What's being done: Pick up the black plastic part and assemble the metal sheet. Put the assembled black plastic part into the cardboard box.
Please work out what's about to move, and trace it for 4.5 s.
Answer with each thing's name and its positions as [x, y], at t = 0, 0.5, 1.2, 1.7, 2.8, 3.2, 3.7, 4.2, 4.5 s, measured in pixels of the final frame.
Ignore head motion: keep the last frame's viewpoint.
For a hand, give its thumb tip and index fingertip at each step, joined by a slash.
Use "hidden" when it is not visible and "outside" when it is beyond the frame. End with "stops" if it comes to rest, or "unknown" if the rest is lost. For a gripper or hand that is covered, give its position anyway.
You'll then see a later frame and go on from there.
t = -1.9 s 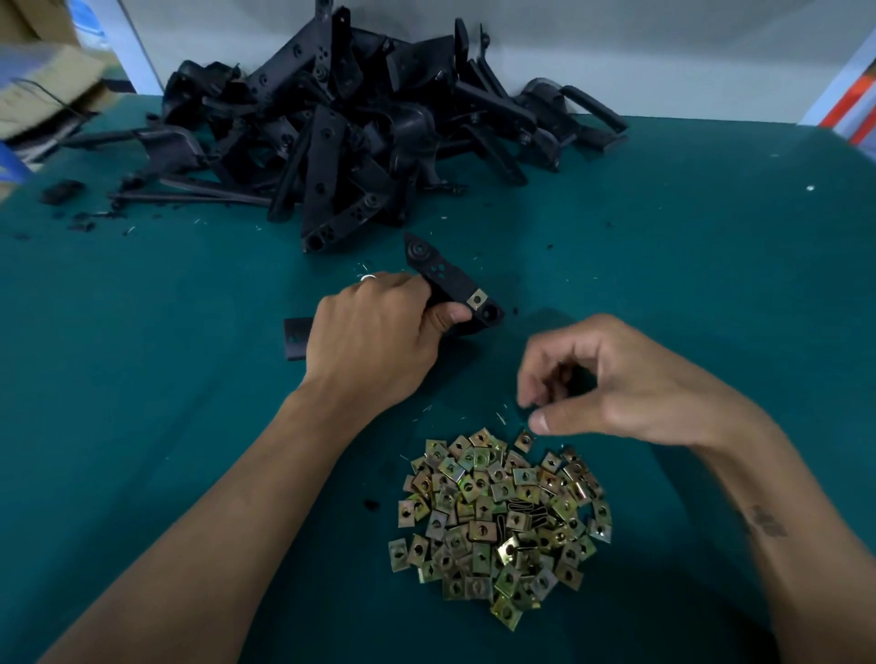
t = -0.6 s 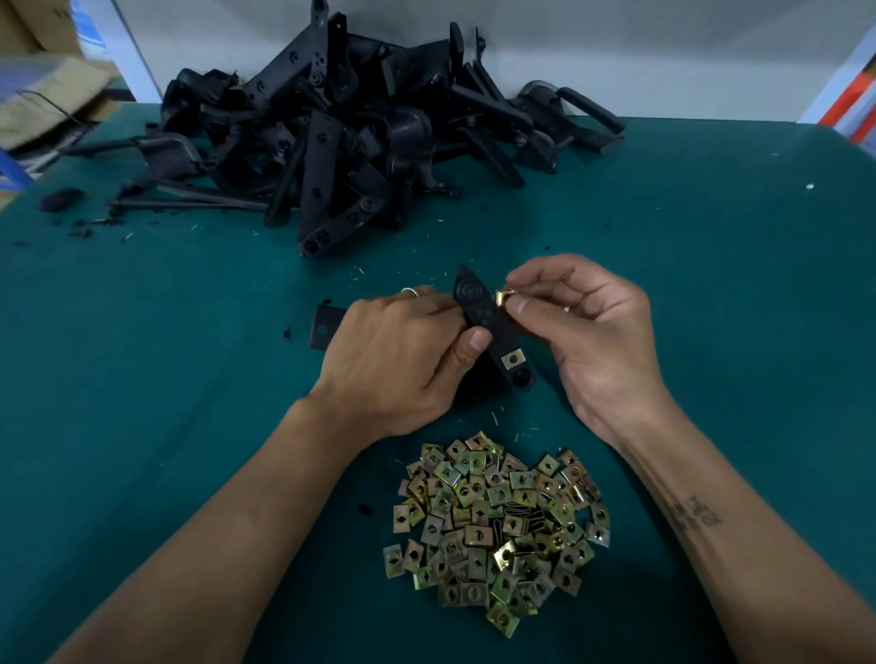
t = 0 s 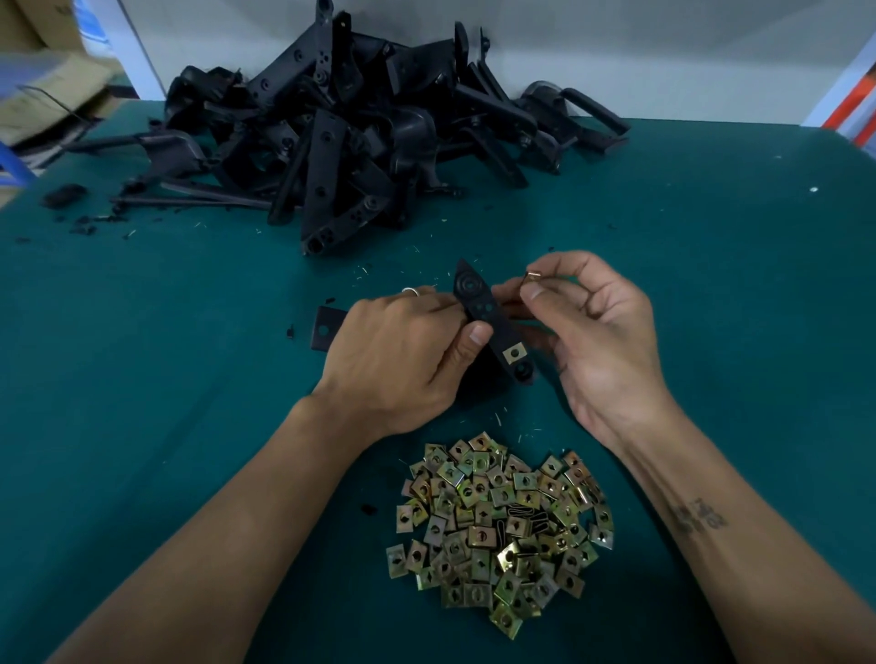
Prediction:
black plastic bracket: [482, 315] [483, 310] [482, 312] [448, 266] outside outside hidden hidden hidden
black plastic bracket: [494, 153] [494, 153] [494, 153] [494, 153] [494, 153] [494, 153] [494, 153] [494, 153] [487, 136]
brass metal sheet clip: [532, 277] [498, 289] [487, 300] [436, 247] hidden hidden hidden hidden hidden
left hand: [484, 313]/[443, 343] [490, 315]/[447, 332] [486, 312]/[455, 321] [444, 256]/[406, 306] outside outside outside [378, 275]/[404, 277] [391, 274]/[418, 282]
right hand: [525, 288]/[527, 271] [507, 290]/[510, 282] [494, 299]/[499, 299] [504, 290]/[497, 249] outside outside outside [513, 180]/[531, 178] [503, 164]/[517, 178]

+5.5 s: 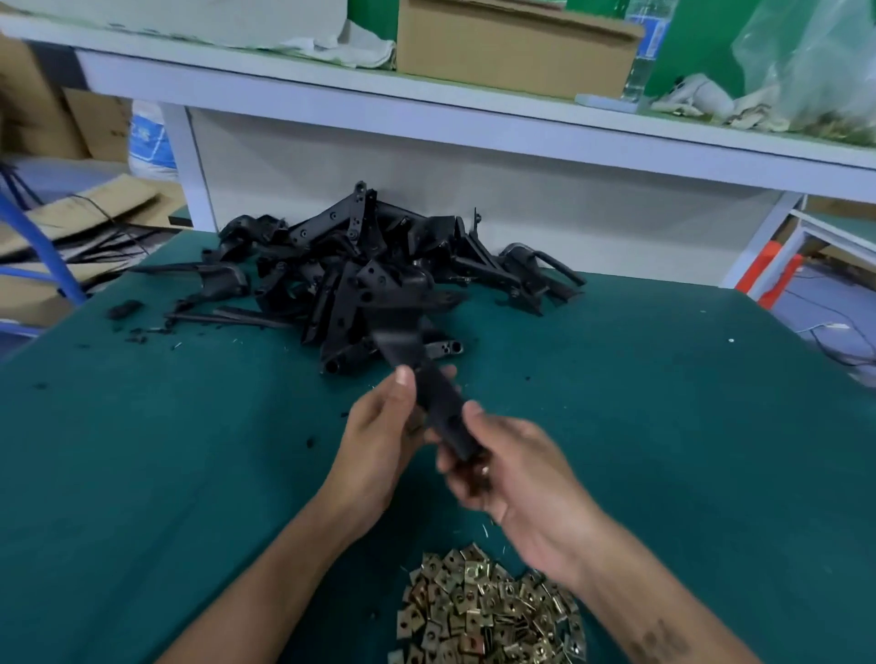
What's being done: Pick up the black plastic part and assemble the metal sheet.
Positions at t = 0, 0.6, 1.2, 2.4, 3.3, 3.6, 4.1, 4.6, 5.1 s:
black plastic bracket: [418, 359] [404, 372] [466, 412] [427, 407] [422, 412] [420, 416] [423, 404] [430, 410] [434, 413]
brass metal sheet clip: hidden hidden [551, 575] [576, 553] [545, 538] [516, 561] [496, 417] [498, 410] [490, 412]
left hand: [410, 367]/[446, 368] [393, 366]/[412, 370] [447, 400]/[426, 416] [435, 388]/[428, 417] [449, 411]/[430, 424] [450, 411]/[430, 423] [448, 404]/[423, 422] [448, 405]/[426, 425] [448, 412]/[429, 424]
right hand: [465, 409]/[433, 442] [505, 503]/[494, 495] [564, 600]/[560, 582] [588, 574]/[580, 548] [544, 541]/[526, 532] [527, 563]/[521, 553] [503, 426]/[492, 402] [502, 414]/[498, 404] [501, 412]/[493, 405]

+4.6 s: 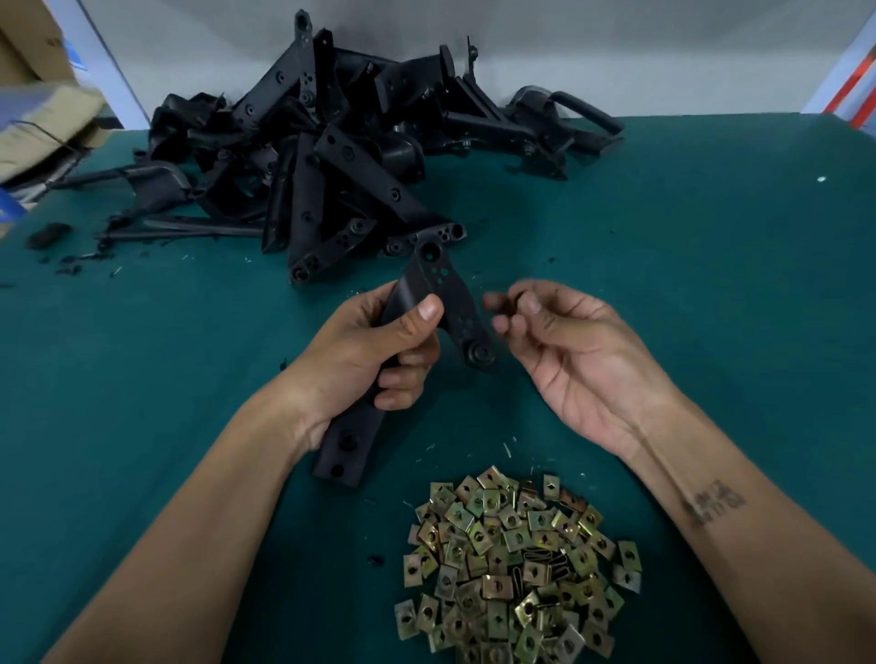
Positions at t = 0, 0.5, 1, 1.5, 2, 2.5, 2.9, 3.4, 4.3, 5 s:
black plastic bracket: [408, 312] [408, 314] [410, 311] [412, 311] [409, 314] [404, 309] [415, 316] [409, 309] [415, 303] [426, 312]
brass metal sheet clip: [512, 303] [501, 306] [489, 309] [486, 319] [481, 319] [464, 323] [477, 327] [474, 322] [479, 329] [485, 342]
brass metal sheet clip: [552, 486] [552, 486] [552, 486] [552, 486] [552, 486] [552, 486] [552, 486] [553, 486] [495, 300] [483, 278]
left hand: [442, 303]/[419, 333] [442, 312]/[421, 331] [448, 313]/[426, 323] [455, 312]/[430, 324] [449, 316]/[437, 321] [447, 310]/[435, 321] [453, 317]/[437, 327] [448, 311]/[421, 326] [440, 300]/[446, 323] [449, 312]/[450, 335]
right hand: [518, 307]/[512, 293] [517, 304]/[504, 296] [501, 316]/[493, 309] [495, 322]/[499, 318] [492, 312]/[502, 334] [519, 298]/[475, 327] [530, 309]/[505, 326] [550, 505]/[546, 497] [486, 303]/[484, 281] [491, 288]/[486, 278]

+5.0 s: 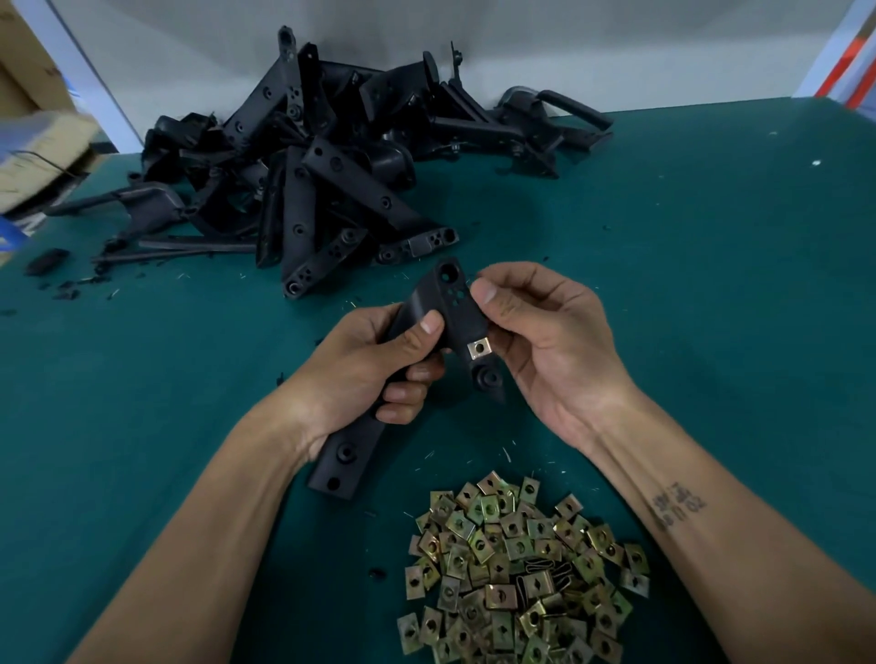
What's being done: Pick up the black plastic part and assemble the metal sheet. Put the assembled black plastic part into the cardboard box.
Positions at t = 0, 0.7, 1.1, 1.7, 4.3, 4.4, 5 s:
brass metal sheet clip: [475, 283] [472, 288] [472, 288] [450, 290] hidden hidden hidden
left hand: [441, 319]/[444, 342] [443, 317]/[441, 341] [446, 319]/[430, 351] [436, 313]/[437, 352] [632, 321]/[707, 348] [399, 292]/[432, 292] [359, 316]/[385, 315]
right hand: [481, 293]/[477, 283] [477, 292]/[484, 285] [473, 289]/[482, 291] [524, 282]/[461, 291] [710, 397]/[681, 392] [529, 341]/[503, 330] [386, 224]/[394, 186]

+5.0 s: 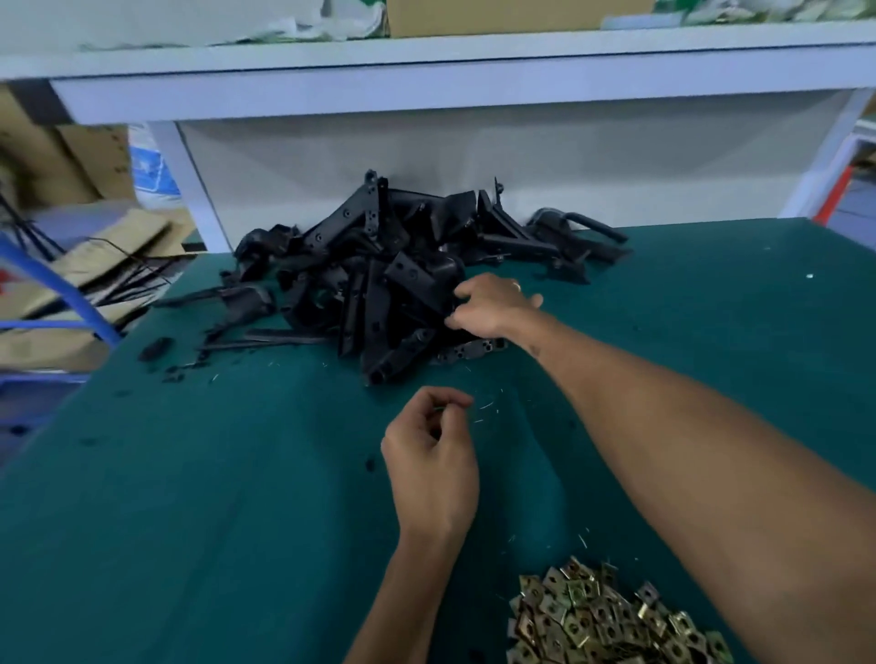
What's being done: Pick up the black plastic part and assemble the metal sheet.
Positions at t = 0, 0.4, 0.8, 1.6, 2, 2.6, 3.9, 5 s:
black plastic bracket: [435, 294] [500, 284] [534, 370] [420, 311] [510, 411] [521, 431] [489, 418] [516, 416]
brass metal sheet clip: hidden hidden hidden hidden hidden [668, 517] [571, 431] [564, 434]
left hand: [446, 407]/[474, 408] [460, 389]/[487, 390] [479, 364]/[517, 366] [403, 326]/[401, 347] [479, 381]/[473, 408] [502, 399]/[485, 409] [492, 364]/[495, 420] [537, 417]/[512, 417]
right hand: [448, 322]/[452, 290] [524, 283]/[503, 271] [545, 419]/[533, 352] [637, 477]/[613, 472] [664, 602]/[633, 573] [665, 524]/[648, 506] [578, 443]/[563, 417] [579, 439]/[573, 432]

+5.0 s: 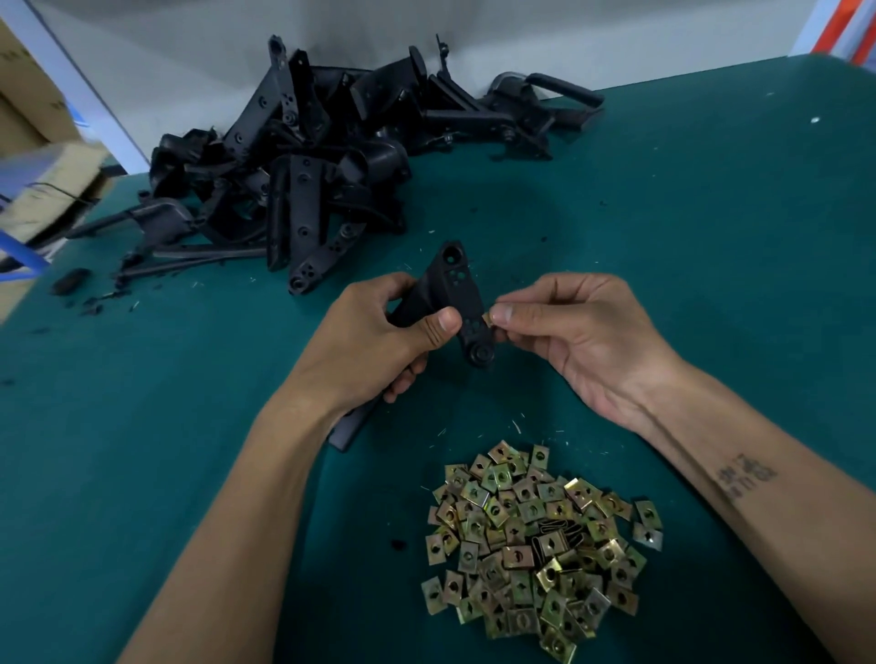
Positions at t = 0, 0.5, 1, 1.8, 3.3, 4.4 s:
black plastic bracket: [427, 301] [422, 292] [410, 284] [414, 294] [461, 312] [461, 315]
brass metal sheet clip: [489, 318] [478, 309] [459, 307] [464, 308] [503, 354] [506, 362]
brass metal sheet clip: [539, 457] [539, 457] [539, 457] [547, 456] [516, 299] [513, 307]
left hand: [461, 303]/[441, 309] [452, 294]/[433, 298] [441, 287]/[417, 297] [447, 289]/[432, 301] [489, 328]/[477, 304] [490, 343]/[472, 314]
right hand: [504, 321]/[502, 315] [488, 309]/[490, 313] [514, 274]/[474, 309] [541, 466]/[529, 452] [527, 301]/[521, 298] [516, 308]/[515, 318]

